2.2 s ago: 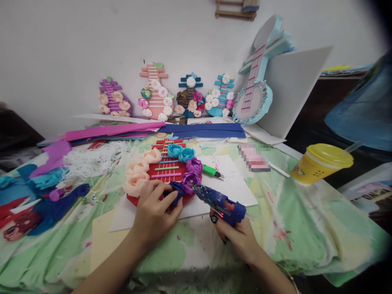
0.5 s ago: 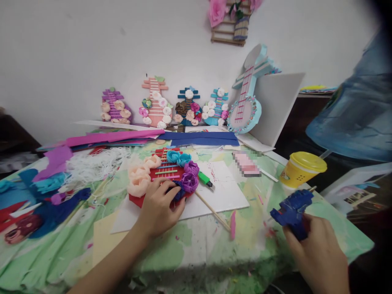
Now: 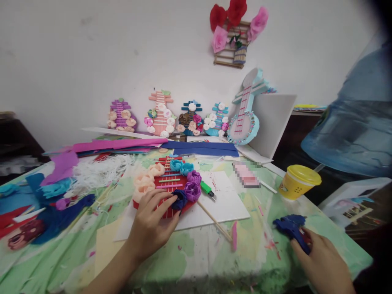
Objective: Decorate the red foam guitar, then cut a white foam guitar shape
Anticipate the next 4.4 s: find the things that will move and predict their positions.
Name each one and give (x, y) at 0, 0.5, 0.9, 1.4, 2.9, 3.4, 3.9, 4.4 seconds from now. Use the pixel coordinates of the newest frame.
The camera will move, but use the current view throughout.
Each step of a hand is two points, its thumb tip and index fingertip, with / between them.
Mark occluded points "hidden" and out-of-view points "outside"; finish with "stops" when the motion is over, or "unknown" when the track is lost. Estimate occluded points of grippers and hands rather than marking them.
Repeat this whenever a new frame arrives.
left hand: (174, 209)/(178, 198) (149, 228)/(153, 220) (158, 245)/(157, 237) (156, 210)/(157, 203) (181, 199)/(181, 202) (185, 203)/(183, 199) (185, 200)/(186, 196) (185, 196)/(188, 196)
right hand: (294, 237)/(299, 230) (210, 214)/(208, 218) (189, 211)/(188, 217) (189, 206)/(191, 209) (193, 221)/(191, 218) (194, 220)/(193, 219) (192, 222)/(189, 204) (189, 229)/(186, 203)

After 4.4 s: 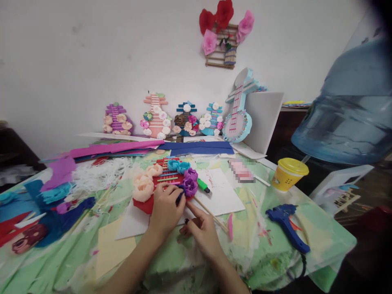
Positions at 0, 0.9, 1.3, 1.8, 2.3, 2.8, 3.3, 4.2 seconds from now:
red foam guitar with paper flowers: (166, 178) (165, 181) (165, 181) (165, 182) (164, 185) (167, 198) (166, 200) (163, 212)
left hand: (183, 193)/(185, 192) (183, 195)/(183, 193) (184, 196)/(184, 192) (176, 196)/(177, 191) (142, 207)/(143, 212) (171, 226)/(170, 226) (158, 233)/(163, 231) (189, 201)/(192, 193)
right hand: (187, 222)/(184, 200) (192, 220)/(193, 198) (190, 222)/(188, 196) (190, 222)/(189, 198) (191, 218)/(190, 208) (207, 207)/(207, 208) (196, 212)/(208, 206) (204, 210)/(211, 204)

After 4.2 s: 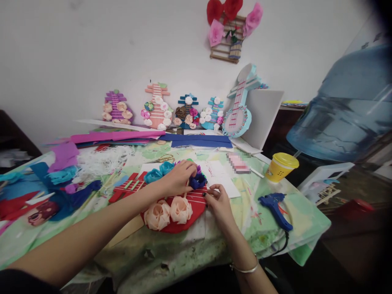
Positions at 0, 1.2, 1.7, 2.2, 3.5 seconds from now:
blue hot glue gun: (274, 206) (274, 206) (274, 203) hidden (211, 192)
left hand: (191, 186)/(195, 179) (193, 179)/(196, 174) (187, 183)/(190, 176) (189, 181)/(199, 169) (192, 183)/(193, 180)
right hand: (205, 195)/(211, 190) (222, 195)/(225, 192) (274, 209)/(289, 209) unknown

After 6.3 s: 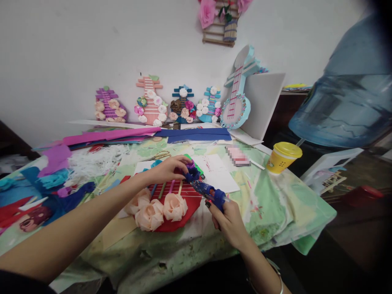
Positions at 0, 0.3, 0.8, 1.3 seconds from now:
blue hot glue gun: (210, 194) (213, 194) (229, 199) (276, 204)
right hand: (209, 201)/(212, 217) (211, 203)/(215, 217) (226, 207)/(222, 213) (268, 210)/(269, 211)

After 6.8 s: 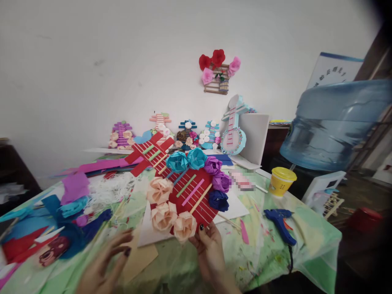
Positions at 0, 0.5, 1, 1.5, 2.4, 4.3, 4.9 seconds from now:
red foam guitar with paper flowers: (181, 186) (175, 190) (177, 193) (179, 192) (181, 193) (172, 190) (173, 191)
right hand: (198, 226)/(202, 219) (181, 241)/(182, 230) (223, 196)/(217, 189) (218, 190)/(212, 190) (223, 185)/(219, 185) unknown

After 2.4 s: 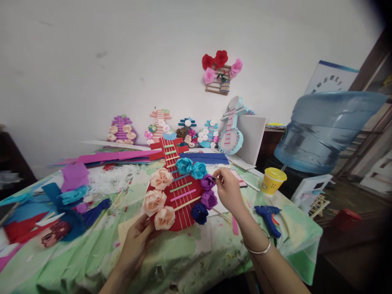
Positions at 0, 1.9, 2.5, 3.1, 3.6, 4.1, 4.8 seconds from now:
red foam guitar with paper flowers: (178, 186) (170, 183) stops
left hand: (159, 219)/(158, 211) (154, 217)/(152, 208) (154, 216)/(152, 208) (155, 217)/(151, 208) (155, 217)/(152, 208) (154, 218)/(150, 208) (156, 220)/(150, 210)

